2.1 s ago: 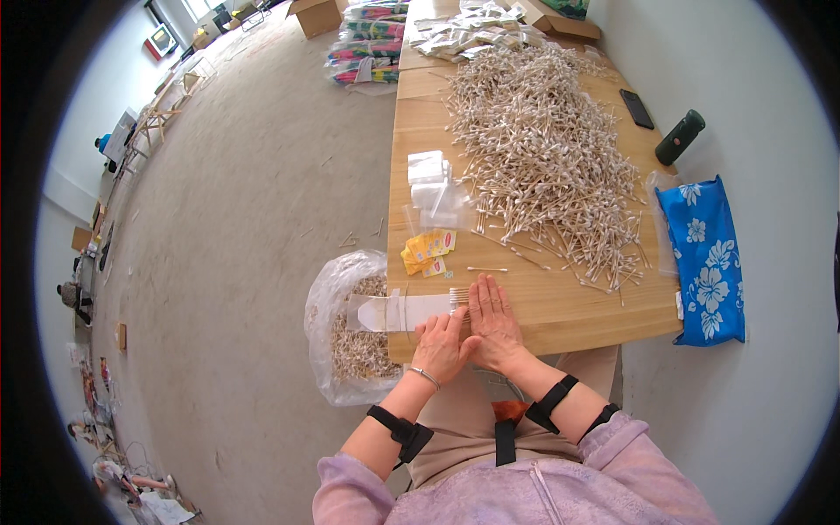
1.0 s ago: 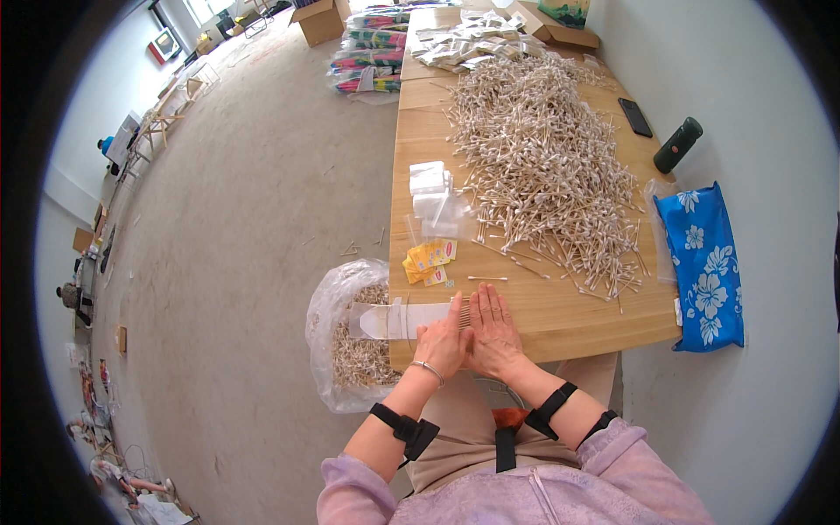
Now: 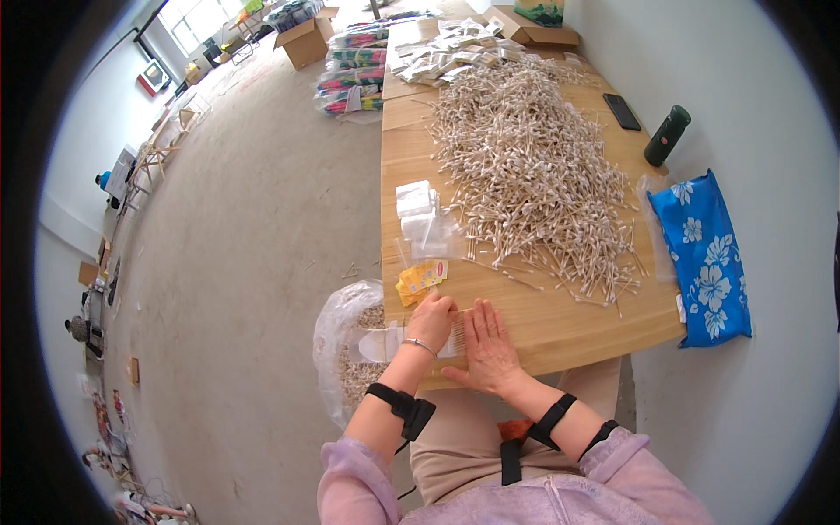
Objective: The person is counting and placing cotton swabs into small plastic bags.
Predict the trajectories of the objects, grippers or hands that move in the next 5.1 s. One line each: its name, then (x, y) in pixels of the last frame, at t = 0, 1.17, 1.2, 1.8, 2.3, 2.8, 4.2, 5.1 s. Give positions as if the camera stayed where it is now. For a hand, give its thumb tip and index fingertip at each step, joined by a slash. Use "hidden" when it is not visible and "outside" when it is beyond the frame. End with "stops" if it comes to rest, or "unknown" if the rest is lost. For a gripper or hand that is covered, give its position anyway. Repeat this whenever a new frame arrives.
row of cotton swabs: (470, 336) (460, 343) (459, 343) (444, 339) (441, 341) (435, 342) (426, 341) (420, 343)
right hand: (447, 371)/(472, 310) (447, 368)/(468, 320) (447, 366)/(469, 319) (435, 363)/(452, 318) (431, 370)/(446, 324) unknown

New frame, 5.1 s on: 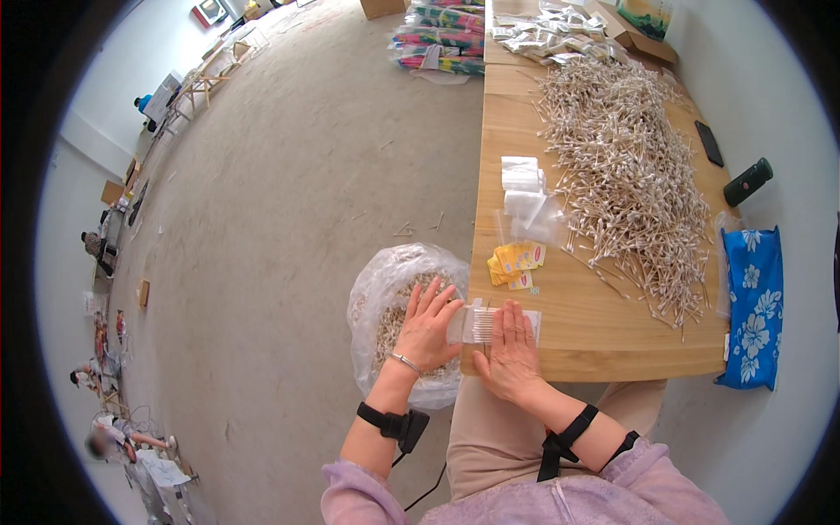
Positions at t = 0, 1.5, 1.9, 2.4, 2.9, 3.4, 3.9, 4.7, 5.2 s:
row of cotton swabs: (492, 325) hidden hidden hidden (502, 326) (495, 324) (490, 323) (482, 328) (471, 325)
small clear plastic bag: (450, 323) (467, 317) (450, 322) (451, 319) (448, 318) (443, 318) stops
left hand: (458, 343)/(461, 303) (469, 312)/(459, 309) (429, 305)/(427, 313) (464, 317)/(447, 309) (472, 324)/(459, 318) (464, 327)/(456, 328) (465, 327)/(459, 330) (460, 331)/(452, 331) (426, 311)/(411, 303)

